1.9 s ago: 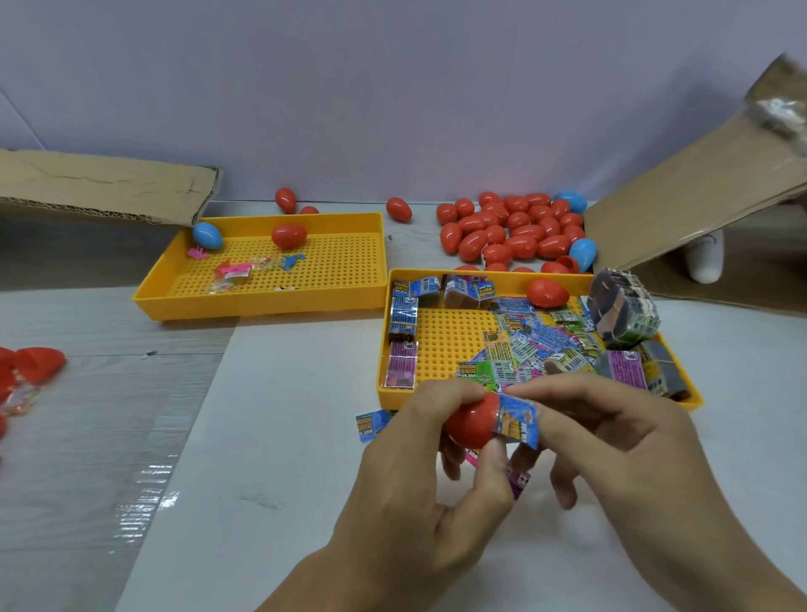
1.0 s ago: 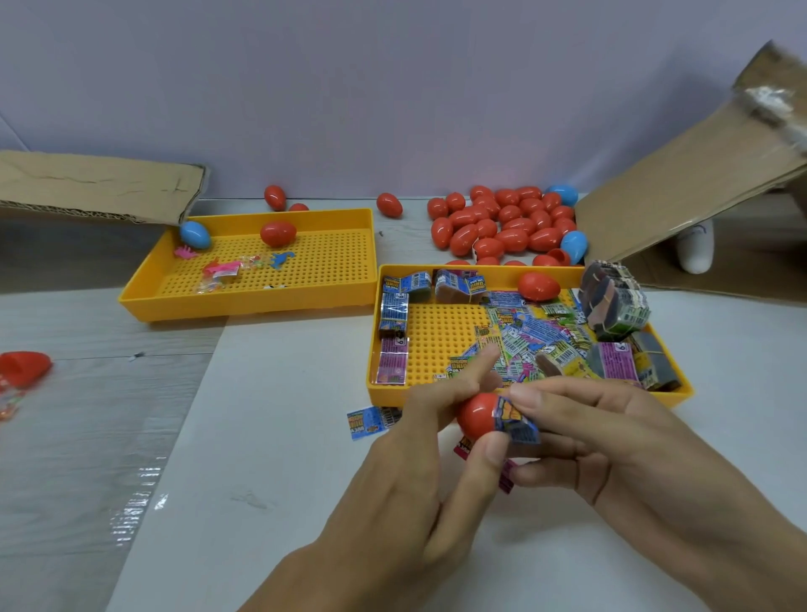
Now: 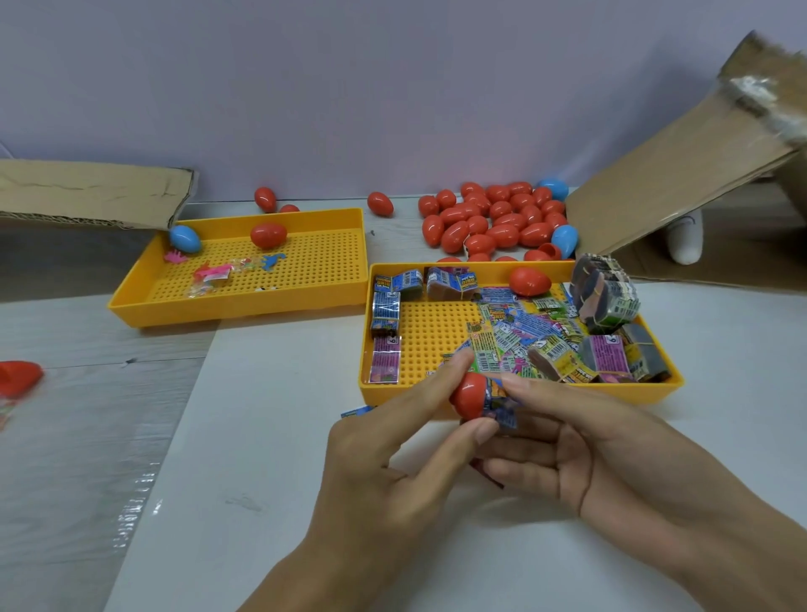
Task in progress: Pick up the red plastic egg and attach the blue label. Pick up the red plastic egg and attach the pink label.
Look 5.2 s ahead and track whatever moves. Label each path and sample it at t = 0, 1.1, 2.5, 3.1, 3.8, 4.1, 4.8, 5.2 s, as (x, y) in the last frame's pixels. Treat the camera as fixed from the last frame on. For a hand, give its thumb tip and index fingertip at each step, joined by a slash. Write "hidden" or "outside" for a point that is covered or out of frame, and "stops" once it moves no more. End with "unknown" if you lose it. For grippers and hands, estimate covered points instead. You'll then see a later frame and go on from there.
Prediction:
blue printed sleeve label: (499, 401) (475, 385) hidden hidden hidden hidden hidden hidden
red plastic egg: (432, 231) (432, 231) (432, 231) (435, 296) (439, 423) (423, 411) (419, 432) (418, 437)
left hand: (495, 422)/(460, 344) (463, 408)/(448, 338) (424, 353)/(428, 344) (432, 238)/(448, 225) (474, 461)/(441, 390) (452, 447)/(435, 378) (394, 381)/(431, 443) (392, 379)/(452, 431)
right hand: (510, 393)/(464, 391) (508, 384)/(452, 402) (459, 390)/(441, 399) (446, 381)/(443, 406) (485, 366)/(465, 414) (460, 395)/(459, 446) (447, 407)/(455, 471) (442, 413)/(458, 478)

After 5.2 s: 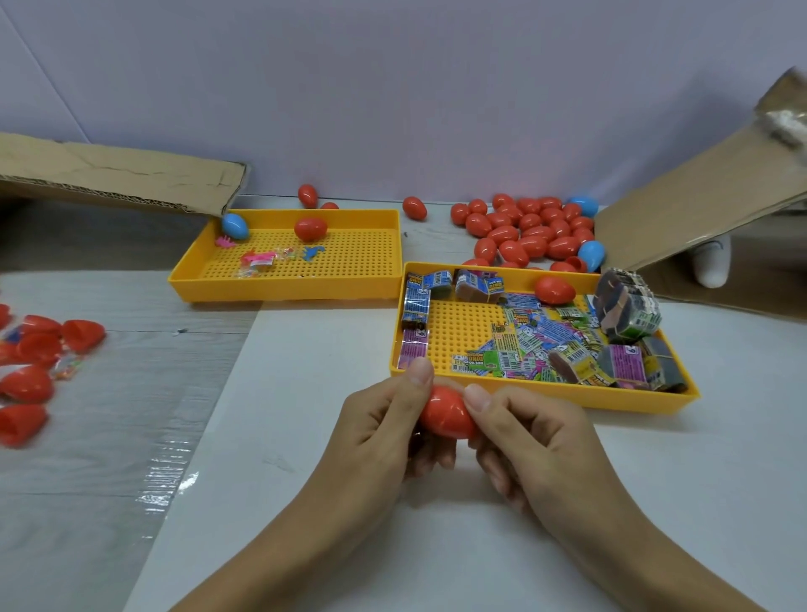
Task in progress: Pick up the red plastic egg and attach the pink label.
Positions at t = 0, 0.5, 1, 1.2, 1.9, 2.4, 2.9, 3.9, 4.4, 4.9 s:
red plastic egg: (448, 413) (441, 397) (435, 393) (437, 405) (415, 441) (408, 443) (414, 452) (408, 457) (411, 462) (417, 469)
pink printed sleeve label: (527, 455) (527, 455) (517, 441) (501, 423) (490, 423) (479, 411) (501, 424) (473, 410) (487, 410) (492, 446)
left hand: (429, 359)/(478, 412) (426, 365)/(466, 373) (408, 348)/(457, 382) (421, 353)/(453, 387) (473, 419)/(483, 421) (477, 412)/(471, 430) (490, 445)/(487, 448) (468, 428)/(465, 431) (477, 425)/(465, 432) (478, 438)/(472, 442)
right hand: (472, 393)/(481, 455) (520, 369)/(518, 409) (512, 452)/(491, 428) (507, 437)/(492, 430) (497, 419)/(500, 445) (477, 434)/(474, 384) (499, 436)/(499, 430) (477, 445)/(471, 407) (493, 431)/(483, 425) (477, 429)/(490, 473)

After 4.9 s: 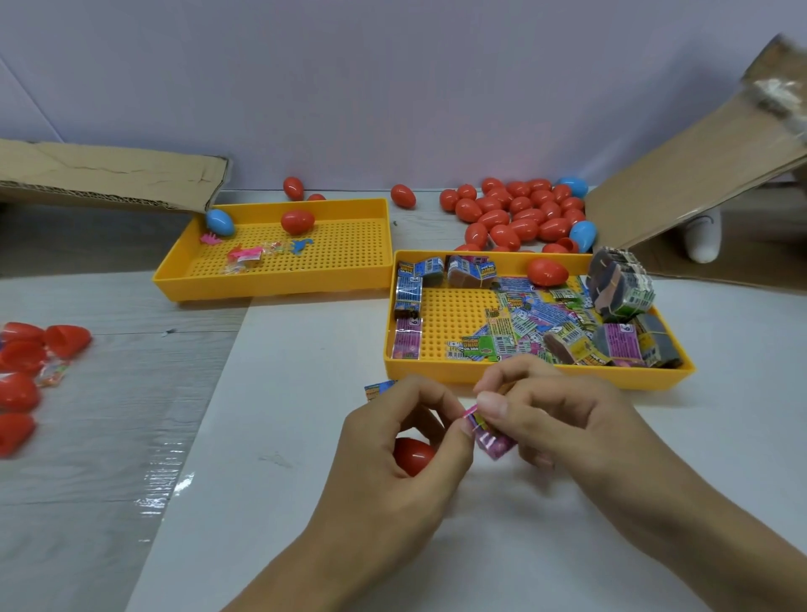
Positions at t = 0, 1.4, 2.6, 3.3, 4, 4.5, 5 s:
red plastic egg: (414, 457) (448, 396) (446, 397) (442, 402) (441, 402) (427, 385) (449, 400)
pink printed sleeve label: (489, 430) (485, 387) (488, 387) (477, 392) (479, 403) (465, 388) (491, 401)
left hand: (476, 423)/(470, 427) (476, 424)/(470, 370) (474, 422)/(466, 359) (467, 421)/(464, 363) (465, 415)/(449, 343) (448, 395)/(437, 324) (472, 416)/(471, 350)
right hand: (474, 413)/(488, 457) (473, 426)/(471, 413) (497, 400)/(487, 388) (469, 438)/(474, 408) (494, 395)/(524, 391) (493, 386)/(476, 368) (506, 403)/(484, 386)

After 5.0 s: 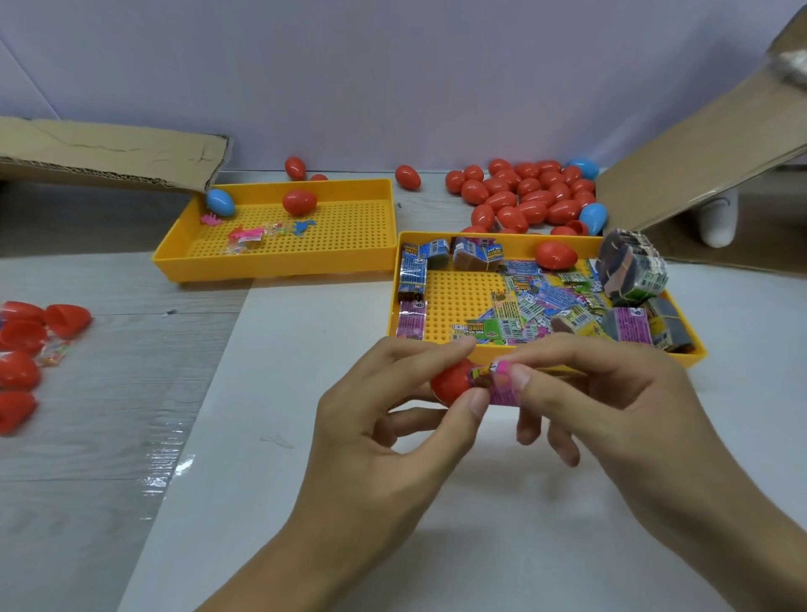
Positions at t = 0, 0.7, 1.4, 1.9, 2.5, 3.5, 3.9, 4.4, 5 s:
red plastic egg: (454, 381) (461, 382) (460, 384) (458, 378) (449, 376) (431, 364) (430, 362) (447, 374) (457, 377)
pink printed sleeve label: (498, 382) (509, 378) (500, 376) (504, 380) (508, 385) (484, 393) (498, 368) (509, 373) (506, 368)
left hand: (478, 398)/(478, 330) (485, 410)/(484, 347) (483, 404)/(482, 336) (474, 402)/(473, 332) (473, 395)/(479, 357) (461, 378)/(478, 353) (476, 389)/(473, 341) (482, 399)/(492, 395) (479, 401)/(465, 322)
right hand: (514, 383)/(491, 367) (513, 366)/(504, 367) (515, 371)/(497, 380) (489, 390)/(489, 369) (518, 379)/(500, 371) (519, 400)/(493, 415) (521, 390)/(503, 399) (530, 376)/(502, 383) (508, 398)/(503, 389)

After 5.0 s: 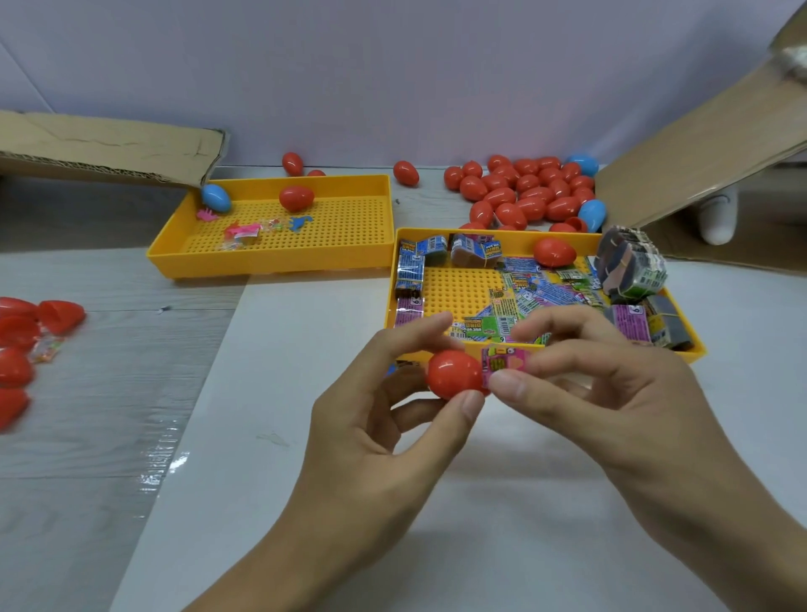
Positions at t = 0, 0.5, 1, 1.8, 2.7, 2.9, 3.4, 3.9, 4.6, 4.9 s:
red plastic egg: (454, 375) (456, 378) (457, 377) (454, 379) (442, 386) (423, 372) (454, 381) (480, 389) (494, 390) (498, 389)
pink printed sleeve label: (503, 366) (498, 367) (498, 374) (504, 385) (484, 386) (464, 379) (494, 397) (509, 401) (522, 405) (520, 401)
left hand: (476, 400)/(462, 319) (478, 404)/(474, 326) (472, 400)/(471, 326) (467, 396)/(471, 327) (463, 398)/(467, 336) (445, 383)/(453, 328) (463, 402)/(449, 338) (491, 422)/(479, 351) (501, 413)/(486, 329) (495, 407)/(482, 334)
right hand: (505, 396)/(501, 387) (483, 408)/(493, 402) (505, 406)/(498, 396) (493, 404)/(491, 422) (478, 420)/(480, 432) (493, 392)/(482, 389) (529, 367)/(518, 388) (510, 383)/(505, 377) (518, 377)/(469, 380) (523, 367)/(472, 380)

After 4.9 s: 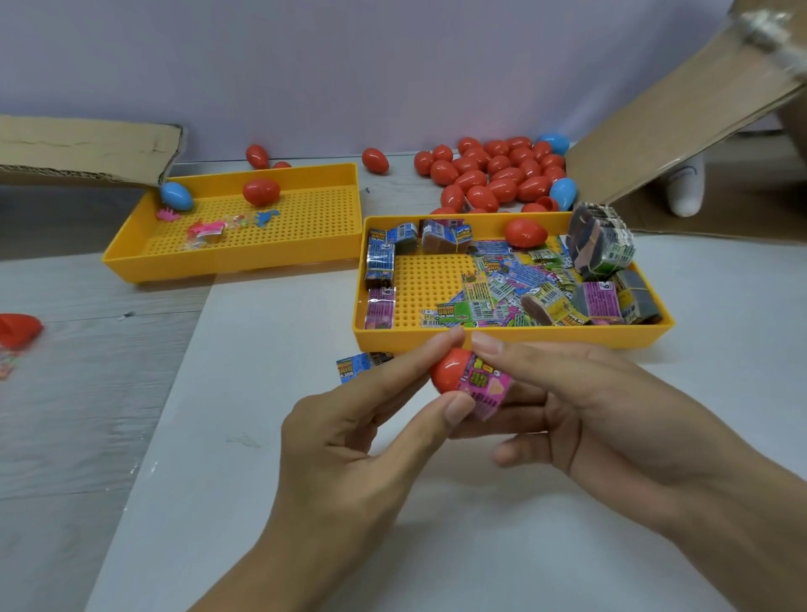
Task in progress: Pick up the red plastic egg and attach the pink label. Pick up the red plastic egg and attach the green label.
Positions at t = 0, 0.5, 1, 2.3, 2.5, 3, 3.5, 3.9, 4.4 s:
red plastic egg: hidden hidden hidden hidden hidden hidden (469, 184) (446, 274) (429, 338)
left hand: (458, 393)/(443, 319) (445, 382)/(438, 314) (446, 393)/(446, 315) (445, 374)/(452, 358) (427, 362)/(439, 360) (430, 332)/(418, 330) (416, 359)/(422, 346) (391, 321)/(410, 314) (441, 361)/(430, 308)
right hand: (483, 350)/(436, 367) (481, 332)/(423, 361) (476, 344)/(427, 365) (583, 200)/(566, 187) (497, 176)/(484, 159) (482, 190)/(473, 195) (460, 192)/(460, 167) (404, 315)/(444, 243) (451, 350)/(447, 314)

